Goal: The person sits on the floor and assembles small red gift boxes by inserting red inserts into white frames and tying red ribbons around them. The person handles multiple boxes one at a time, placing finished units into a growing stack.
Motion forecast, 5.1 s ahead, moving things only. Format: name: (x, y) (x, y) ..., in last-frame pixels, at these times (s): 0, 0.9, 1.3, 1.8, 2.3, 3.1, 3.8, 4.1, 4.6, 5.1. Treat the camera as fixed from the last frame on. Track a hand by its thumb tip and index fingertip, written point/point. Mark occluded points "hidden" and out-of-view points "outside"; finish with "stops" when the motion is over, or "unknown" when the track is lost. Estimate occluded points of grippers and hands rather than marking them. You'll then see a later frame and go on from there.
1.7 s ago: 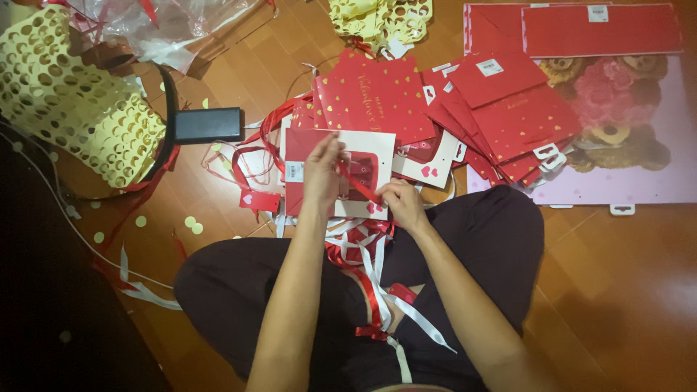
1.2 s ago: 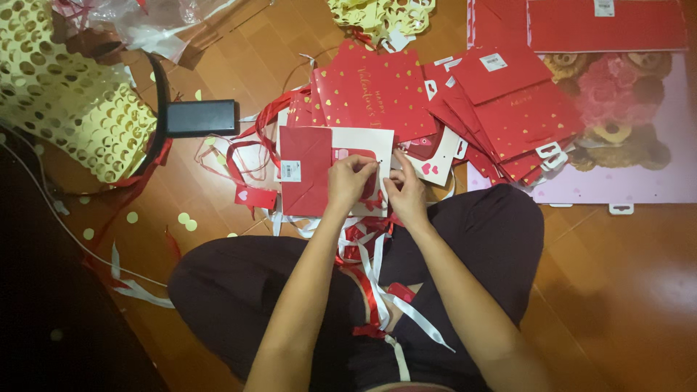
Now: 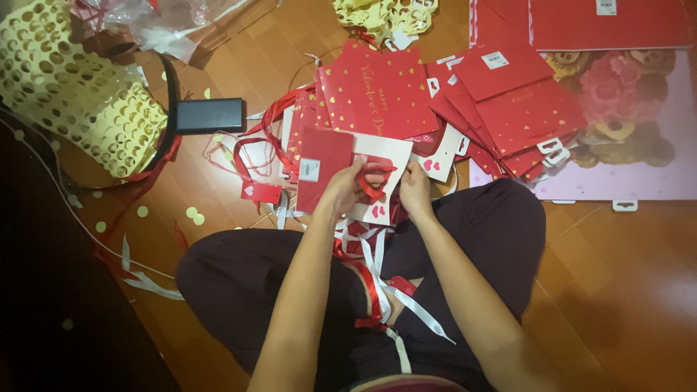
red and white gift bag with backpack print: (353, 176) (356, 159) (356, 158) (355, 155) (352, 155) (350, 163) (343, 166) (343, 165) (356, 156) (522, 96)
red ribbon handle: (370, 183) (379, 170) (382, 167) (428, 154) (406, 171) (386, 172) (375, 164) (375, 163) (398, 153) (570, 117)
left hand: (358, 157)/(378, 167) (365, 168)/(355, 164) (394, 183)/(364, 142) (389, 185)/(372, 150) (383, 175)/(370, 176) (387, 188)/(379, 188) (381, 177)/(371, 181) (382, 175)/(372, 180) (384, 181)/(378, 165) (371, 186)/(369, 171)
right hand: (407, 168)/(405, 167) (416, 165)/(410, 164) (417, 161)/(411, 162) (452, 152)/(447, 150) (433, 159)/(428, 158) (392, 189)/(393, 187) (394, 178)/(401, 151) (380, 181)/(391, 159) (402, 174)/(400, 161) (543, 138)/(589, 122)

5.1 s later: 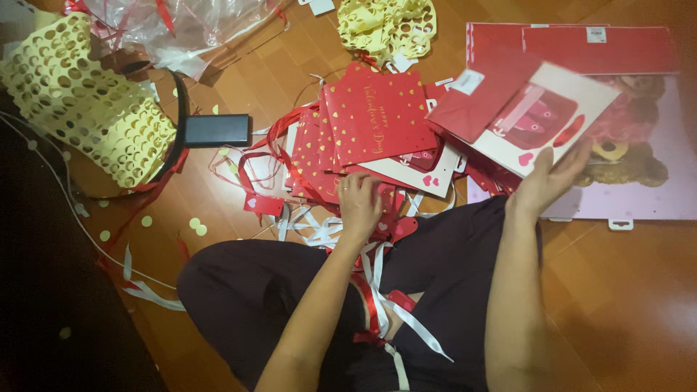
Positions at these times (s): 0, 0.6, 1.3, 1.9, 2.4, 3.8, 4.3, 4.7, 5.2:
red and white gift bag with backpack print: (523, 111) (506, 117) stops
red Valentine's gift bag with gold hearts: (380, 118) (386, 109) (356, 146) (347, 154) (345, 163) (338, 161) (340, 162) stops
red ribbon handle: (568, 131) (547, 136) stops
left hand: (378, 195)/(377, 181) (384, 201)/(383, 188) (370, 182)/(371, 168) (396, 197)/(371, 166) (374, 180)/(371, 179) (380, 185)/(376, 184) (380, 187)/(378, 185) (380, 188)/(378, 184) (387, 187)/(386, 177)
right hand: (543, 151)/(588, 136) (387, 158)/(394, 119) (378, 195)/(376, 182) (403, 169)/(406, 151) (388, 196)/(385, 197) (407, 174)/(405, 164) (394, 181)/(395, 176) stops

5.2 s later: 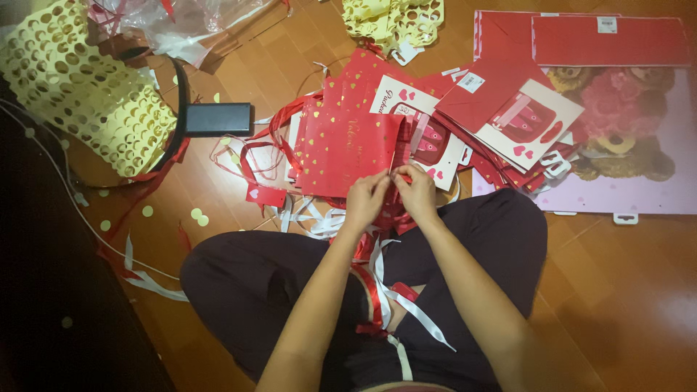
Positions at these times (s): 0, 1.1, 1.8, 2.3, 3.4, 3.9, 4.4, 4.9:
red ribbon handle: (390, 200) hidden (392, 210) (381, 190) (382, 194) (372, 177) (380, 182) (372, 182)
left hand: (387, 180)/(386, 169) (396, 185)/(390, 180) (393, 202)/(394, 198) (374, 178)/(373, 174) (379, 175)/(378, 173) (347, 155)/(352, 152) (379, 166)/(382, 163) (346, 154)/(349, 142)
right hand: (395, 175)/(397, 172) (394, 173)/(393, 169) (398, 176)/(396, 170) (395, 179)/(395, 173) (386, 185)/(386, 171) (389, 187)/(384, 174) (385, 191)/(388, 186) (402, 180)/(403, 161)

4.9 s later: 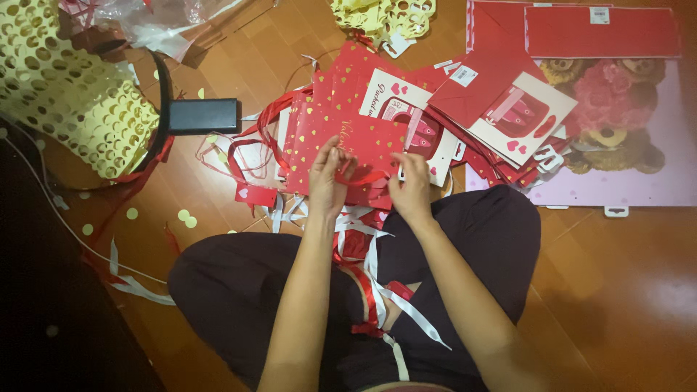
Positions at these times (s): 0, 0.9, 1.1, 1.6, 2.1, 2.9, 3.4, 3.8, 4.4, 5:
red Valentine's gift bag with gold hearts: (346, 157) (341, 163) (339, 166) (339, 166) (337, 167) (339, 175) (334, 181) (333, 183) (331, 185) (334, 189)
red ribbon handle: (363, 180) (366, 180) (373, 183) (378, 185) hidden hidden hidden hidden hidden (373, 185)
left hand: (335, 152)/(338, 139) (356, 155)/(357, 156) (371, 168)/(368, 167) (377, 174)/(373, 172) (375, 174)/(372, 174) (376, 181)/(375, 179) (376, 176)/(371, 177) (373, 178)/(369, 179) (375, 175)/(373, 172) (369, 168)/(371, 172)
right hand: (393, 177)/(393, 157) (385, 179)/(399, 163) (396, 176)/(402, 175) (394, 182)/(394, 173) (387, 181)/(383, 170) (389, 182)/(388, 175) (388, 174)/(386, 168) (381, 181)/(379, 173) (385, 179)/(383, 171) (385, 181)/(385, 178)

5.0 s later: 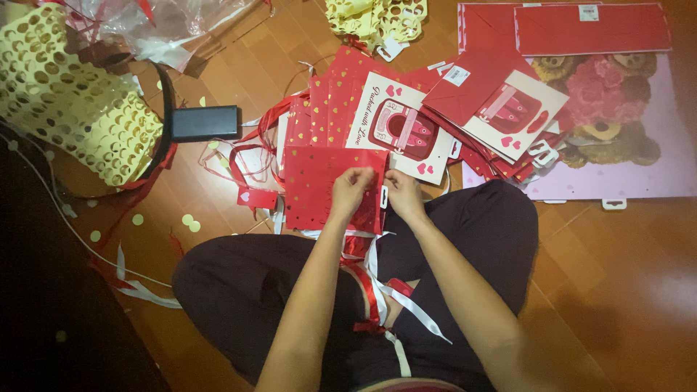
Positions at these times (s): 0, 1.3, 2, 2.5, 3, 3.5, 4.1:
red Valentine's gift bag with gold hearts: (335, 189) (339, 189) (338, 183) (356, 166) (365, 176) (355, 160) (326, 159)
red ribbon handle: (374, 185) (417, 167) (389, 189) (379, 190) (361, 193) hidden hidden
left hand: (369, 168)/(372, 172) (391, 195)/(378, 181) (375, 182)/(371, 176) (389, 189)/(385, 188) (341, 165)/(339, 159) (330, 164)/(319, 154) (369, 178)/(360, 164)
right hand: (386, 180)/(386, 178) (458, 149)/(452, 147) (399, 167)/(396, 165) (379, 182)/(372, 175) (378, 229)/(394, 172) (409, 178)/(410, 165) (373, 192)/(370, 170)

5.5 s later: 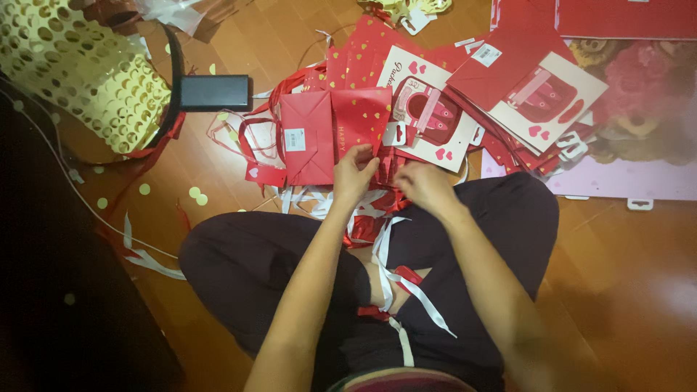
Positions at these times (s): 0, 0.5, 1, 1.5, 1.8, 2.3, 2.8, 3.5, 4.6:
red Valentine's gift bag with gold hearts: (334, 136) (335, 135) (347, 137) (355, 137) (356, 136) (349, 138) (355, 139) (353, 141) (346, 146)
red ribbon handle: (396, 205) (386, 209) (400, 207) (401, 208) (400, 207) (400, 201) (376, 140) (379, 138) (392, 151)
left hand: (377, 158)/(369, 145) (371, 160)/(368, 145) (377, 165)/(377, 156) (382, 168)/(382, 159) (385, 169)/(382, 158) (383, 161)/(381, 159) (339, 128)/(341, 126) (339, 104)/(350, 89) (385, 144)/(383, 149)
right hand: (398, 182)/(397, 180) (390, 200)/(391, 199) (403, 159)/(399, 155) (391, 163)/(393, 159) (395, 164)/(396, 160) (396, 159)/(406, 139) (391, 165)/(393, 158) (396, 154)/(394, 160) (397, 163)/(402, 139)

